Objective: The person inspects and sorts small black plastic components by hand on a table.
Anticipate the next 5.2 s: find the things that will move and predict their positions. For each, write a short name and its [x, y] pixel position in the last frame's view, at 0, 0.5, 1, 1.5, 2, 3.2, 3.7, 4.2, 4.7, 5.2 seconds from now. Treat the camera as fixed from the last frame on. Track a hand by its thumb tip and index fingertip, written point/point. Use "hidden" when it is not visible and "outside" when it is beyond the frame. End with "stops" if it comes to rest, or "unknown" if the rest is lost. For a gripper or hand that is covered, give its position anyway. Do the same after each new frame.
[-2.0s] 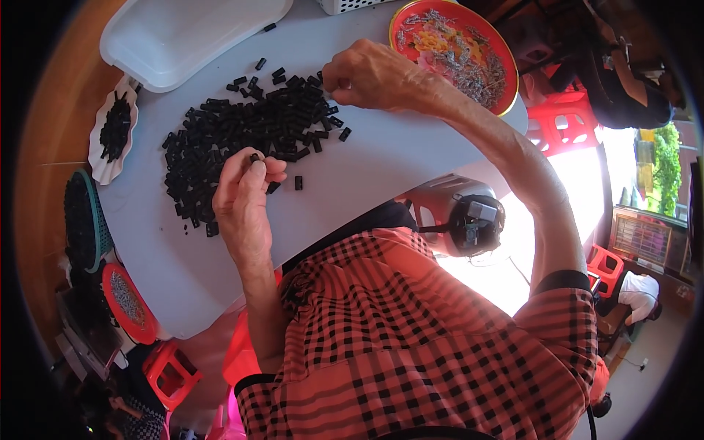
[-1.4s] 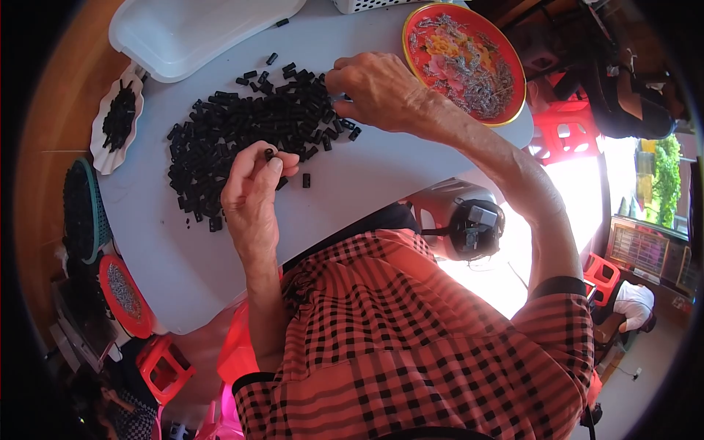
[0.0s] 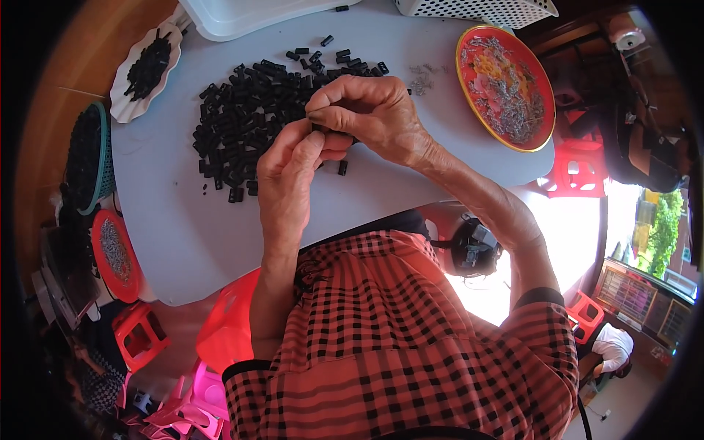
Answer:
black plastic housing: [318, 126] [316, 130] [316, 134] [311, 134] [311, 134] [327, 140] [314, 133] hidden hidden hidden
small black plastic insert: hidden hidden hidden [302, 62] [309, 130] [321, 134] [313, 127] hidden hidden hidden
left hand: [315, 133]/[331, 122] [312, 135]/[326, 121] [315, 143]/[325, 132] [312, 142]/[322, 130] [308, 139]/[325, 128] [323, 144]/[341, 141] [307, 141]/[324, 135] [308, 126]/[326, 119] [282, 112]/[316, 105] [295, 114]/[322, 110]
right hand: [316, 114]/[313, 113] [320, 121]/[313, 121] [318, 60]/[312, 55] [316, 63]/[309, 57] [321, 138]/[317, 135] [329, 133]/[320, 127] [319, 162]/[299, 117] [326, 147]/[313, 113] outside [347, 16]/[341, 7]

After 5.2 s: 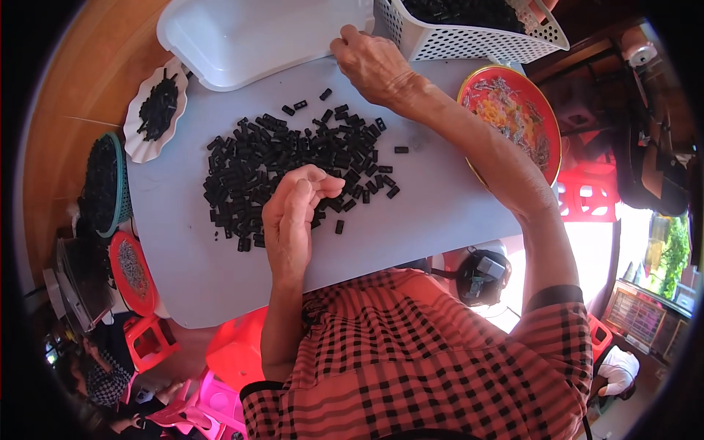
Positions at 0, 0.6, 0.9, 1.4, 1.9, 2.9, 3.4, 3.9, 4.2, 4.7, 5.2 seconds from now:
black plastic housing: [341, 57] [340, 61] [308, 118] [319, 179] [325, 187] [331, 185] [332, 186] [311, 190] [310, 196] stops
left hand: [294, 180]/[321, 171] [301, 180]/[323, 172] [308, 182]/[307, 164] [318, 186]/[322, 173] [326, 194]/[334, 181] [328, 190]/[338, 182] [327, 192]/[341, 186] [317, 196]/[327, 187] [309, 203]/[323, 195] [311, 202]/[323, 193] [311, 205]/[325, 198]
right hand: [351, 59]/[344, 49] [351, 62]/[349, 57] [318, 120]/[309, 113] [335, 169]/[334, 161] [416, 98]/[410, 96] [400, 114]/[392, 108] [338, 183]/[332, 175] [327, 110]/[322, 103] [327, 93]/[324, 87] [289, 137]/[281, 131] [255, 110]/[254, 106]

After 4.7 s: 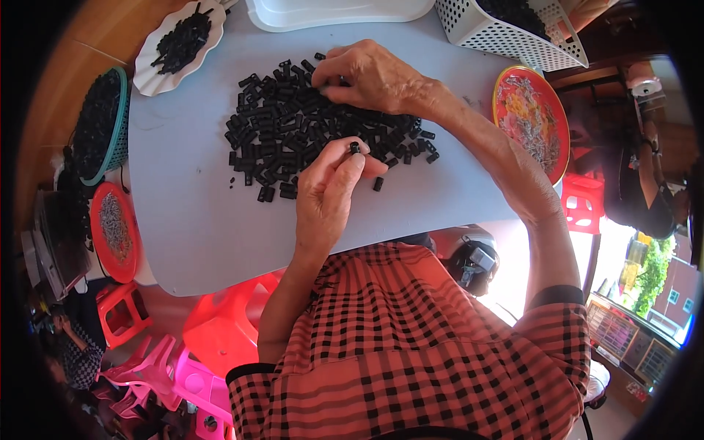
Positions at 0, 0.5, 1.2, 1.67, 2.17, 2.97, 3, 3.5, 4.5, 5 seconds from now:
black plastic housing: [354, 147] [355, 149] [358, 148] [361, 150] [371, 152] [364, 154] [363, 155] [351, 149] hidden hidden
small black plastic insert: hidden [286, 62] [346, 135] [355, 140] [366, 145] [362, 148] [362, 150] [351, 142] hidden hidden
left hand: [356, 155]/[366, 149] [356, 158]/[367, 155] [359, 156]/[370, 158] [360, 155]/[371, 157] [368, 155]/[378, 164] [364, 159]/[368, 167] [364, 161]/[368, 169] [345, 157]/[361, 157] [335, 126]/[364, 126] [327, 139]/[358, 141]
right hand: [332, 90]/[324, 83] [294, 59]/[293, 56] [359, 138]/[347, 130] [363, 140]/[359, 137] [374, 147]/[372, 141] [367, 145]/[362, 143] [366, 147]/[362, 145] [365, 170]/[352, 117] [364, 144]/[369, 112] [369, 59]/[364, 51]

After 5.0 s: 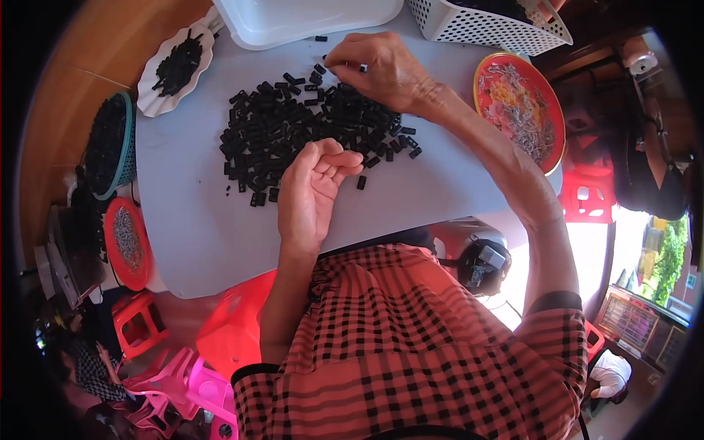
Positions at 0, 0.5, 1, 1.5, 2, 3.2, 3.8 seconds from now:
black plastic housing: hidden hidden hidden hidden hidden [323, 50] [315, 124]
left hand: [305, 146]/[336, 145] [319, 155]/[346, 155] [326, 157]/[351, 158] [327, 159]/[352, 158] [325, 158]/[350, 159] [313, 143]/[331, 136] [314, 134]/[310, 110]
right hand: [339, 67]/[334, 60] [303, 87]/[297, 80] [288, 99]/[285, 95] [278, 89]/[276, 90] [311, 70]/[309, 62] [330, 52]/[327, 46] [332, 129]/[327, 123]

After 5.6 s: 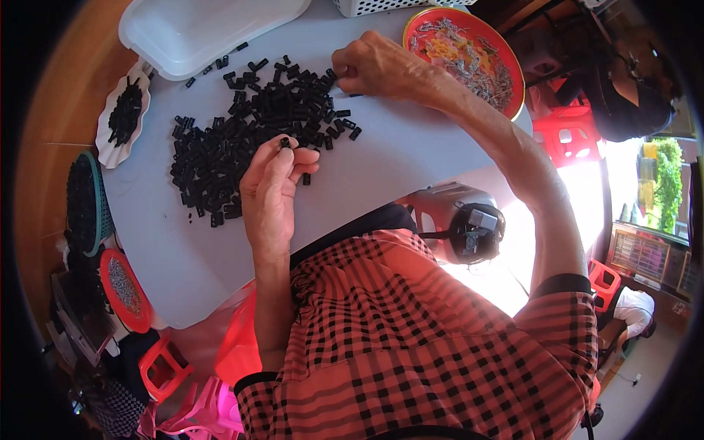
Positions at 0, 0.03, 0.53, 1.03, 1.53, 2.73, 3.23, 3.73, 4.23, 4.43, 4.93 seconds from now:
left hand: [281, 152]/[293, 138] [281, 152]/[293, 138] [285, 147]/[298, 135] [287, 148]/[299, 135] [285, 151]/[298, 141] [282, 150]/[301, 147] [283, 148]/[294, 134] [279, 149]/[289, 134] [276, 142]/[299, 134] [274, 137]/[299, 131] [251, 142]/[279, 128]
right hand: [351, 72]/[346, 70] [349, 73]/[345, 71] [314, 97]/[307, 91] [298, 131]/[287, 131] [295, 46]/[280, 45] [290, 132]/[283, 130] [288, 144]/[275, 128] [287, 168]/[265, 125] [293, 158]/[274, 128] [297, 147]/[281, 121] outside

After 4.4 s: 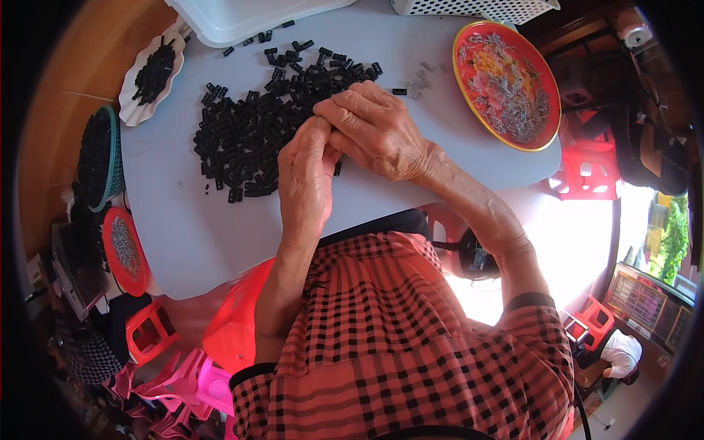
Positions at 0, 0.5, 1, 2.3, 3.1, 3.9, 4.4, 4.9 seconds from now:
black plastic housing: hidden hidden [295, 55] [315, 123] [324, 126] [326, 127] [332, 123] [314, 129]
left hand: [312, 122]/[338, 120] [288, 122]/[317, 113] [306, 128]/[331, 121] [314, 128]/[317, 113] [323, 132]/[328, 118] [325, 134]/[332, 119] [331, 131]/[336, 118] [316, 137]/[321, 123]
right hand: [333, 136]/[322, 107] outside [305, 54]/[300, 48] [419, 73]/[412, 69] [414, 56]/[405, 53] [386, 60]/[382, 56] [352, 110]/[340, 107] [324, 108]/[318, 101]

